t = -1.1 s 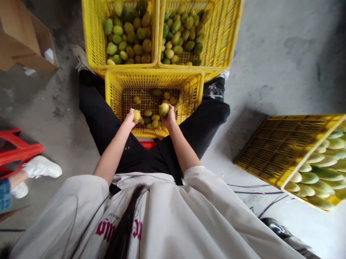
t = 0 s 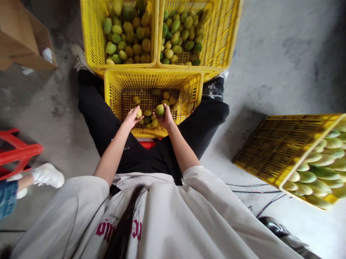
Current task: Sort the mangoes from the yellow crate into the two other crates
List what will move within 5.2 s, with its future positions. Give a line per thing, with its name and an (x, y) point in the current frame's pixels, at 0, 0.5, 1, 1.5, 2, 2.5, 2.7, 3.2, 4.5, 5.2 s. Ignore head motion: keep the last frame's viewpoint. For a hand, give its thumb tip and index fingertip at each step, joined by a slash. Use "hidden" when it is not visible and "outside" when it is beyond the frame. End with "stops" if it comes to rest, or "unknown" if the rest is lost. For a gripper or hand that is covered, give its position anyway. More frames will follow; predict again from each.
left hand: (139, 103)/(139, 108) (135, 103)/(139, 104) (144, 110)/(138, 106) (137, 97)/(141, 104) (136, 96)/(141, 104) (141, 103)/(138, 107) (140, 103)/(137, 106) (135, 103)/(136, 105) (139, 109)/(138, 108) (133, 105)/(141, 105)
right hand: (163, 97)/(159, 106) (165, 97)/(162, 104) (160, 104)/(160, 103) (165, 106)/(162, 106) (163, 100)/(160, 104) (161, 103)/(160, 100) (159, 103)/(161, 104) (168, 102)/(163, 102) stops

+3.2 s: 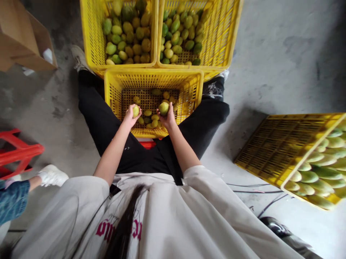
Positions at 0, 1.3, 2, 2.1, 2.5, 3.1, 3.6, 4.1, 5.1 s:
left hand: (135, 103)/(136, 105) (139, 109)/(138, 108) (133, 105)/(141, 105) (134, 106)/(140, 105) (140, 107)/(140, 108) (134, 104)/(136, 106) (134, 100)/(138, 105) (140, 101)/(138, 107) (137, 108)/(136, 107)

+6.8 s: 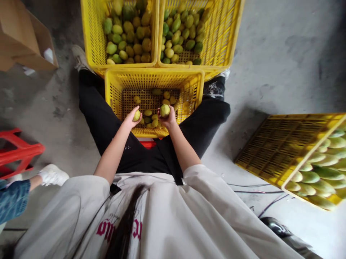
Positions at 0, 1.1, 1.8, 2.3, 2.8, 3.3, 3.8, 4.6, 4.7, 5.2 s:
small yellow mango: (137, 116) (138, 113) (140, 115) (140, 112) (142, 113) (142, 113) (143, 112) (138, 113) stops
left hand: (139, 105)/(138, 109) (139, 102)/(140, 108) (142, 108)/(140, 109) (137, 107)/(143, 105) (146, 105)/(143, 108) (146, 111)/(144, 107) (143, 107)/(141, 107) (137, 106)/(139, 109) (135, 107)/(138, 108) (140, 104)/(138, 109)
right hand: (165, 103)/(162, 106) (163, 105)/(164, 105) (162, 102)/(161, 106) (164, 98)/(159, 104) (161, 102)/(161, 103) (157, 103)/(156, 102) (162, 99)/(161, 104) (163, 104)/(163, 106) stops

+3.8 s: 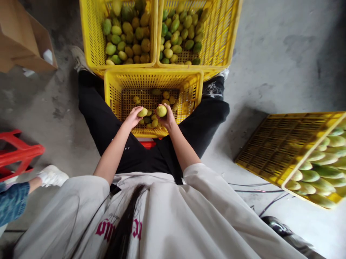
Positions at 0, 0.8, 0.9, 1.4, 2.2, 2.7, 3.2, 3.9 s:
left hand: (143, 107)/(140, 108) (137, 107)/(139, 109) (134, 108)/(138, 109) (140, 105)/(138, 109) (138, 103)/(139, 108) (141, 101)/(140, 109) (132, 108)/(140, 109) (133, 106)/(138, 108)
right hand: (162, 99)/(161, 104) (163, 105)/(162, 106) (164, 106)/(163, 106) (162, 105)/(161, 105) (163, 104)/(161, 106) (163, 106)/(160, 106) (162, 106)/(160, 107) (164, 103)/(161, 105)

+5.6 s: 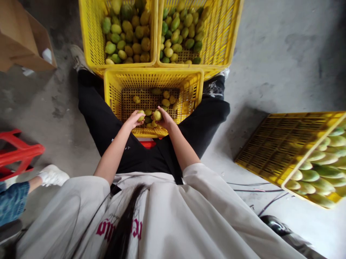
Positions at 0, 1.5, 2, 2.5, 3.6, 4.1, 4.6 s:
small yellow mango: (141, 117) (140, 118) (137, 115) (137, 112) (139, 108) hidden hidden
left hand: (146, 114)/(142, 112) (145, 115)/(141, 112) (142, 106)/(136, 109) (140, 102)/(138, 106) (135, 94)/(139, 97) (134, 59)/(146, 61) (136, 107)/(136, 106)
right hand: (156, 103)/(156, 110) (155, 109)/(159, 107) (161, 102)/(162, 106) (159, 100)/(159, 104) (167, 94)/(163, 88) (166, 108)/(165, 105) (159, 102)/(162, 101)

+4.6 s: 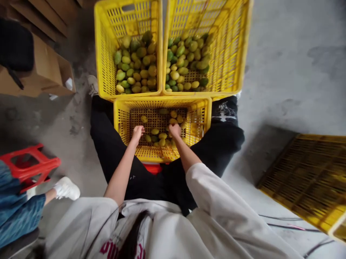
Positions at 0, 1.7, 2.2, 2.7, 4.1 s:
oval yellow mango: (148, 138) (149, 138) (147, 127) (142, 139) (146, 137)
green mango: (163, 112) (162, 123) (161, 122) (170, 139) (167, 137)
left hand: (143, 128)/(143, 128) (151, 134)/(148, 135) (142, 121)/(145, 119) (139, 128)/(141, 130) (145, 129)/(148, 126)
right hand: (166, 122)/(169, 122) (158, 119)/(160, 121) (163, 114)/(158, 115) (171, 130)/(172, 128) (167, 127)/(165, 128)

